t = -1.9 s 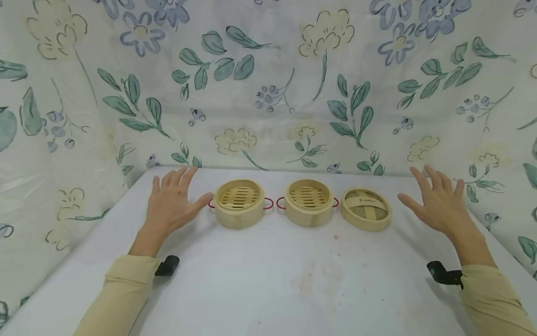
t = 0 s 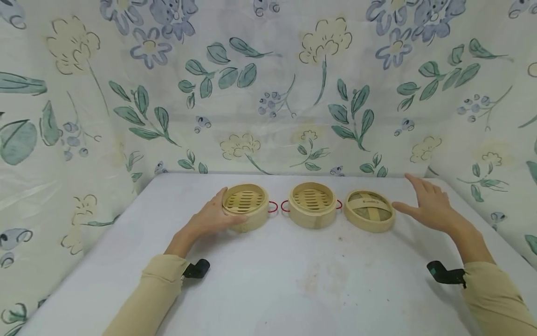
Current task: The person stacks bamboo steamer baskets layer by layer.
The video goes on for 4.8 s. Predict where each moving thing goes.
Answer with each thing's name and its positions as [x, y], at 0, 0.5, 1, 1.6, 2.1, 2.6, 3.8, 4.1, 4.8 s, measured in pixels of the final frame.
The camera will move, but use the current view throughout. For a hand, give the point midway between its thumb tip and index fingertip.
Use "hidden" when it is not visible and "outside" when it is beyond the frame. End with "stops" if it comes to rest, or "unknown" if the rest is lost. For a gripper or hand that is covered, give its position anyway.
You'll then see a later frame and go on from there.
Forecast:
right hand: [384, 188] [377, 184] [355, 188] [334, 190] [313, 193] [301, 194] [306, 203] [305, 203] [305, 199]

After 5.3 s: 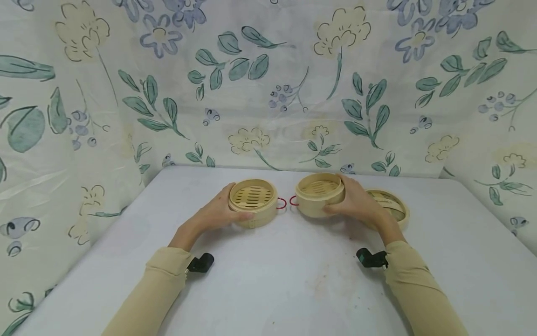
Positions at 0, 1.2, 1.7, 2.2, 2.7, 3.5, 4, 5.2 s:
bamboo steamer basket with red handles: [320, 194] [294, 180] [281, 180] [263, 184] [255, 185] [251, 187] stops
right hand: [312, 190] [288, 178] [275, 178] [259, 182] [252, 183] [247, 186] stops

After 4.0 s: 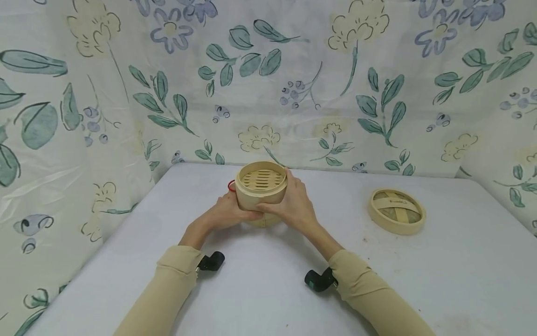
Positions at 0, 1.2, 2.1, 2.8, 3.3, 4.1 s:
right hand: [258, 185] [259, 185] [275, 181] [283, 182] [299, 185] [322, 186]

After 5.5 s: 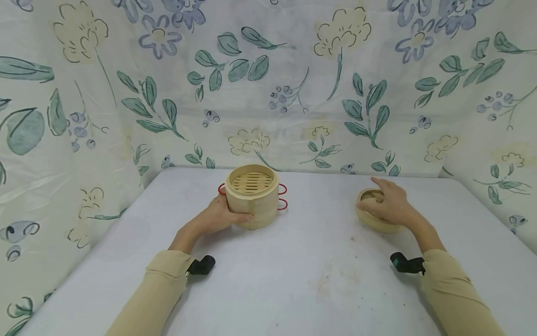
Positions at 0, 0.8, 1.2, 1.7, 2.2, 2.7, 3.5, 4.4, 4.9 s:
right hand: [350, 191] [356, 200] [358, 199] [358, 198] [359, 197] [360, 197] [356, 200] [357, 196] [354, 191]

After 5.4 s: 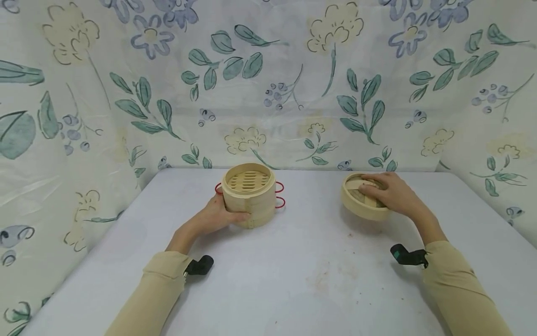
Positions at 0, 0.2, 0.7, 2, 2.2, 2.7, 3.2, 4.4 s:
round bamboo steamer lid: [367, 196] [366, 193] [356, 186] [268, 165] [257, 168] [247, 174] stops
right hand: [347, 182] [346, 179] [337, 171] [248, 153] [237, 156] [226, 163] [225, 162] [267, 147]

